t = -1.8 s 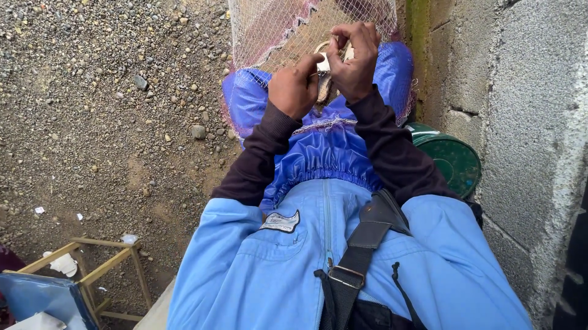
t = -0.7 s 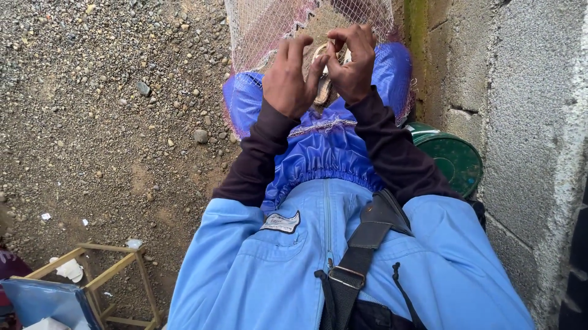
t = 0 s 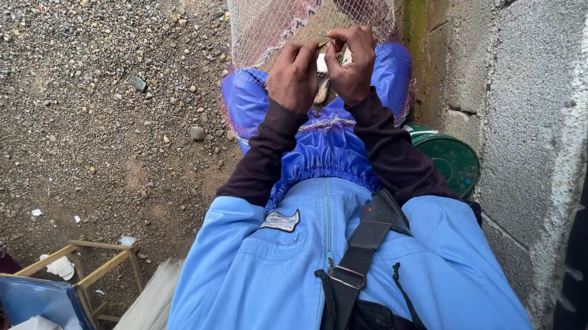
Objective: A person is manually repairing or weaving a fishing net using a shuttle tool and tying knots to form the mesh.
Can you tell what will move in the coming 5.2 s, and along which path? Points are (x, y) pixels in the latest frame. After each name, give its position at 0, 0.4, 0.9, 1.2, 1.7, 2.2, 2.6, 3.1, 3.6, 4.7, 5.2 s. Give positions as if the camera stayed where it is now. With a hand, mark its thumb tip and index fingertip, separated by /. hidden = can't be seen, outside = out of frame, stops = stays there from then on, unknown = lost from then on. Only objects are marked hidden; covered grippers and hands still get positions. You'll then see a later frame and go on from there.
pink fishing net: (308, 41) (308, 42) (307, 41) (307, 40) (306, 40) (303, 42) (300, 42) stops
thin netting shuttle needle: (321, 44) (321, 44) (320, 45) (323, 44) (321, 41) (314, 50) (313, 64) (311, 80) (320, 80) stops
left hand: (314, 53)/(313, 41) (314, 54)/(313, 41) (315, 51)/(315, 40) (316, 51)/(318, 40) (316, 49)/(317, 38) (318, 51)/(312, 42) (314, 62)/(304, 44) (332, 66)/(323, 64) (338, 70)/(335, 65) (337, 68)/(333, 69) (337, 64)/(335, 57)
right hand: (328, 44)/(330, 39) (329, 45)/(330, 38) (329, 44)/(330, 38) (330, 45)/(331, 37) (327, 37)/(327, 32) (335, 30)/(334, 31) (330, 25)/(332, 29) (335, 24)/(338, 28) (331, 24)/(335, 27) (328, 43)/(338, 38) (336, 34)/(338, 34)

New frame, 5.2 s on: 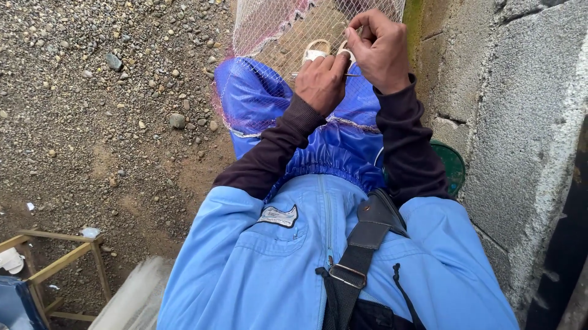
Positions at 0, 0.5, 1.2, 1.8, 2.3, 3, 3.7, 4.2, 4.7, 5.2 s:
right hand: (349, 31)/(352, 32) (350, 31)/(353, 29) (358, 29)/(358, 30) (357, 24)/(359, 27) (356, 17)/(358, 22) (354, 16)/(354, 18) (347, 26)/(353, 26) (343, 31)/(351, 23) (354, 21)/(355, 23) (360, 24)/(362, 25)

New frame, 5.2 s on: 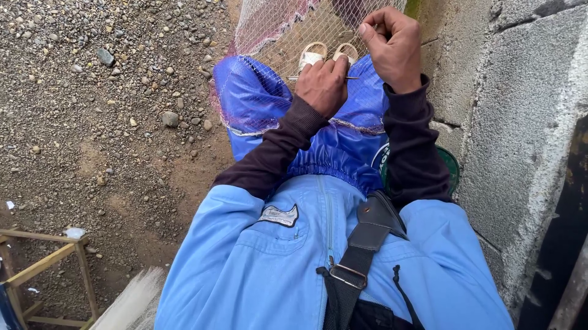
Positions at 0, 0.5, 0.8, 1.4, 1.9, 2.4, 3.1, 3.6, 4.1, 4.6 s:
thin netting shuttle needle: (324, 78) (328, 83) (327, 83) (324, 83) (324, 84) (325, 85) (332, 79) (332, 79) (331, 80) (334, 88)
left hand: (340, 69)/(339, 65) (345, 74)/(344, 72) (346, 75)/(344, 71) (344, 75)/(343, 70) (343, 74)/(341, 70) (345, 81)/(342, 79) (349, 78)/(347, 79) (349, 76)/(349, 75) (349, 78)/(349, 76) (355, 90)/(352, 87)
right hand: (362, 27)/(365, 29) (356, 25)/(358, 28) (359, 26)/(359, 29) (359, 25)/(360, 29) (359, 24)/(360, 28) (353, 25)/(355, 31) (359, 21)/(362, 30) (349, 41)/(353, 45) (353, 26)/(352, 35) (354, 24)/(354, 33)

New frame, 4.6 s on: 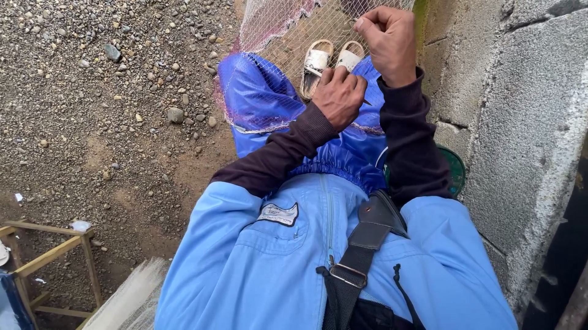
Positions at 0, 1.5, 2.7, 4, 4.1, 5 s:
pink fishing net: (312, 38) (316, 44) (316, 41) (323, 40) stops
thin netting shuttle needle: (338, 86) (359, 109) (353, 87) (331, 120) (325, 125) (305, 38)
left hand: (359, 88)/(356, 85) (375, 111)/(390, 95) (399, 94)/(400, 80) (352, 128)/(374, 100) (343, 129)/(372, 108) (325, 34)/(323, 33)
right hand: (359, 21)/(358, 30) (315, 62)/(321, 49) (313, 63)/(315, 52) (330, 62)/(348, 51) (336, 64)/(362, 50) (366, 53)/(366, 43)

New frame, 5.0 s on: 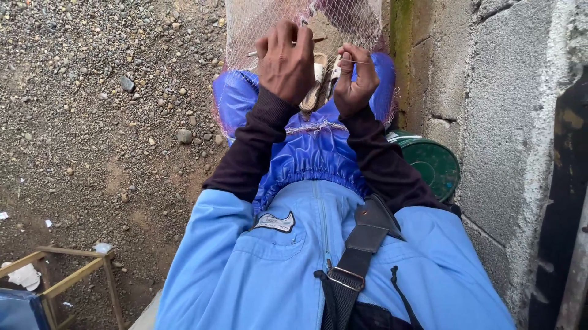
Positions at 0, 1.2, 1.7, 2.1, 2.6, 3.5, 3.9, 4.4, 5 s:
pink fishing net: (305, 48) (303, 46) (300, 47) (301, 51) (300, 51) (301, 50) (301, 49) (304, 58) (311, 63)
thin netting shuttle needle: (287, 47) (321, 59) (350, 63) (332, 97) (253, 80) hidden hidden hidden hidden
left hand: (305, 41)/(303, 41) (329, 59)/(327, 57) (340, 65)/(339, 63) (371, 97)/(377, 95) (299, 65)/(302, 43) (340, 127)/(350, 117) (323, 111)/(333, 102) (278, 80)/(288, 78) (273, 66)/(283, 64)
right hand: (345, 55)/(343, 46) (363, 48)/(387, 26) (360, 51)/(393, 33) (361, 63)/(369, 54) (333, 64)/(334, 50) (328, 51)/(333, 60) (328, 63)/(340, 46) (319, 147)/(321, 143) (322, 152)/(328, 150)

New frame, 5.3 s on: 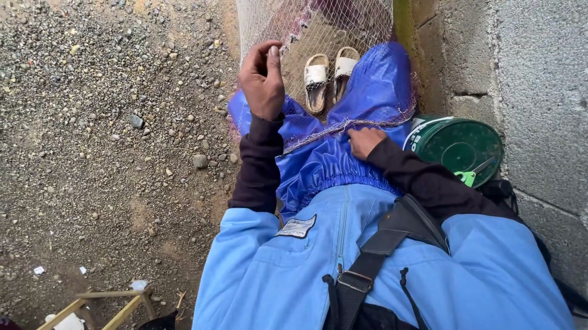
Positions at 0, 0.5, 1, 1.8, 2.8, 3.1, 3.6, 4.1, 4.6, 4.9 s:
thin netting shuttle needle: hidden hidden hidden hidden (316, 79) (322, 94) (330, 94) (326, 99) (321, 96) (320, 95)
left hand: (277, 51)/(281, 44) (279, 40)/(282, 34) (312, 65)/(314, 59) (312, 56)/(316, 34) (326, 69)/(326, 49) (316, 59)/(322, 41) (309, 55)/(314, 52) (309, 59)/(312, 56) (302, 55)/(307, 48) (300, 55)/(305, 50)
right hand: (352, 141)/(357, 138) (343, 132)/(335, 122) (332, 89)/(341, 65) (343, 67)/(326, 67) (329, 83)/(318, 81) (329, 83)/(323, 95) (327, 94)/(329, 97) (328, 86)/(324, 100) (316, 104)/(316, 84) (329, 81)/(316, 92)

